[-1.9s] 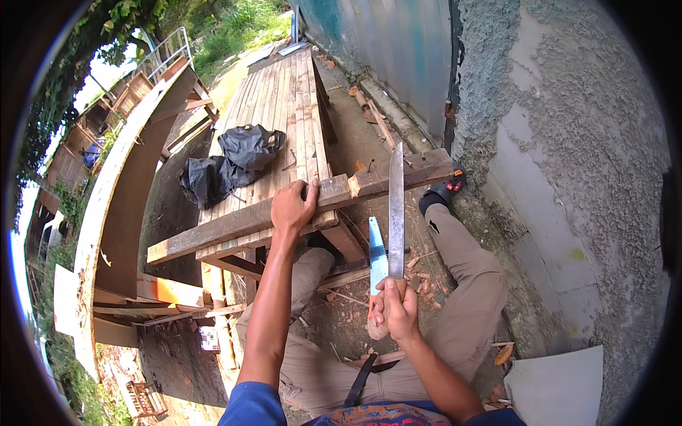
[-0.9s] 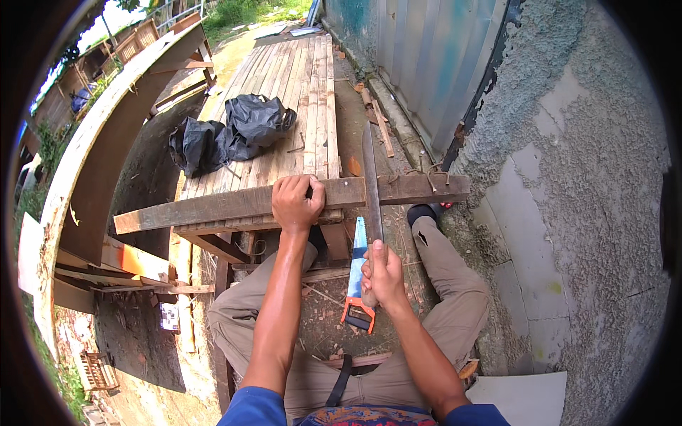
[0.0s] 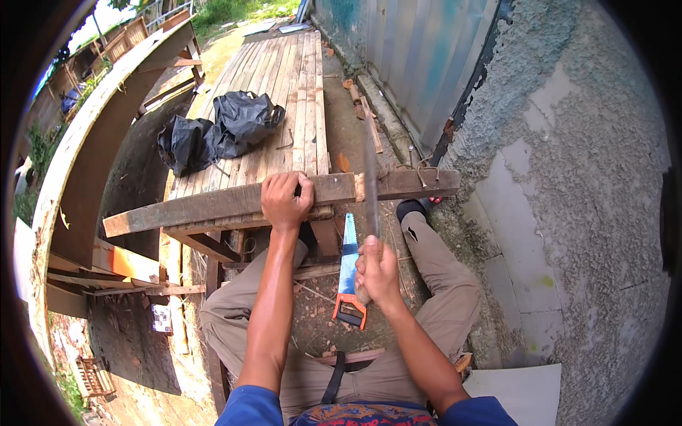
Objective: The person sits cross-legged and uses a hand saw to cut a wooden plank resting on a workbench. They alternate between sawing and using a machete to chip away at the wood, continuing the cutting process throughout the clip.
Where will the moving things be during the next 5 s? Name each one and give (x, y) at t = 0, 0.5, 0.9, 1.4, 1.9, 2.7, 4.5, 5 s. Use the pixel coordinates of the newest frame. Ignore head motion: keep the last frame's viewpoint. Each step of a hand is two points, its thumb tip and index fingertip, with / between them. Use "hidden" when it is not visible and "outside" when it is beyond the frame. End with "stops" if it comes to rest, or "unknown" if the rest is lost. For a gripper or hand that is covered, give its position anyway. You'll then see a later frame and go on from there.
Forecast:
machete with wooden handle: (372, 202) (365, 208) (405, 196) (366, 207) (360, 207) (403, 240) (371, 228) (381, 212)
left hand: (300, 177)/(300, 177) (301, 175)/(301, 176) (300, 176)/(300, 178) (300, 175)/(299, 178) (300, 172)/(297, 176) (299, 168)/(296, 171) (312, 174)/(285, 193) (310, 169)/(285, 188)
right hand: (387, 238)/(372, 248) (381, 240)/(368, 252) (393, 244)/(376, 252) (375, 238)/(362, 254) (363, 239)/(357, 260) (391, 291)/(381, 300) (366, 272)/(351, 280) (385, 252)/(361, 262)

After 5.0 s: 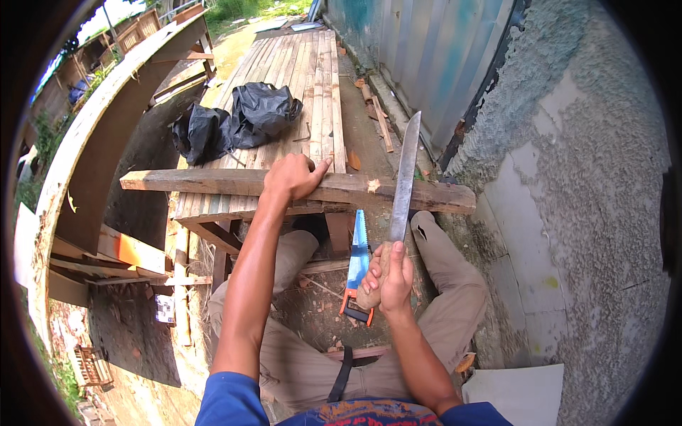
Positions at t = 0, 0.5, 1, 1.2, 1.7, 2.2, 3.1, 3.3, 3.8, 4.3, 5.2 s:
machete with wooden handle: (401, 206) (393, 210) (398, 207) (445, 208) (431, 210) (448, 213) (442, 194) (391, 206) (412, 199) (391, 204) (443, 186)
left hand: (331, 161)/(304, 179) (330, 162)/(302, 178) (326, 160)/(304, 178) (328, 160)/(305, 177) (314, 162)/(304, 174) stops
right hand: (403, 244)/(379, 254) (399, 250)/(373, 259) (404, 244)/(379, 256) (417, 249)/(389, 250) (402, 253)/(382, 258) (398, 253)/(381, 259) (392, 242)/(386, 260) (371, 245)/(370, 258) (370, 246)/(371, 257) (366, 247)/(366, 258) (383, 240)/(382, 258)

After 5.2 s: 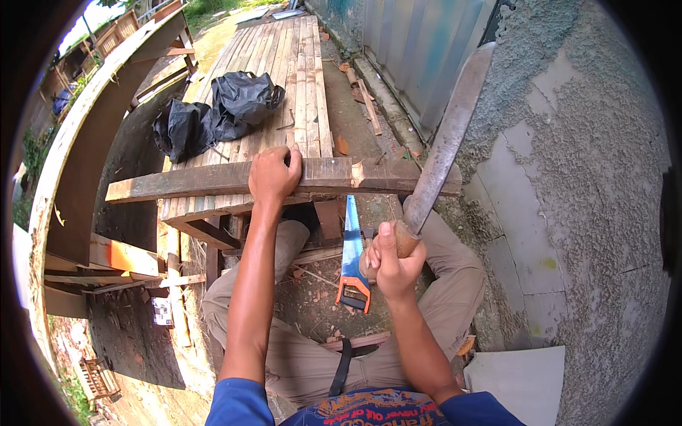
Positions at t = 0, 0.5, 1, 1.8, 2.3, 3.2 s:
machete with wooden handle: (437, 168) (437, 163) (444, 157) (406, 255) (391, 242) (358, 207)
notched wooden beam: (286, 176) (287, 175) (284, 174) (295, 173) (304, 171) (289, 174)
left hand: (295, 150)/(287, 161) (296, 149)/(287, 159) (295, 149)/(286, 159) (341, 189)/(336, 166) (350, 209)/(355, 186) (320, 155)/(309, 158)
right hand: (377, 228)/(376, 246) (382, 227)/(378, 243) (386, 218)/(384, 235) (385, 295)/(385, 303) (376, 288)/(376, 294) (348, 255)/(345, 260)

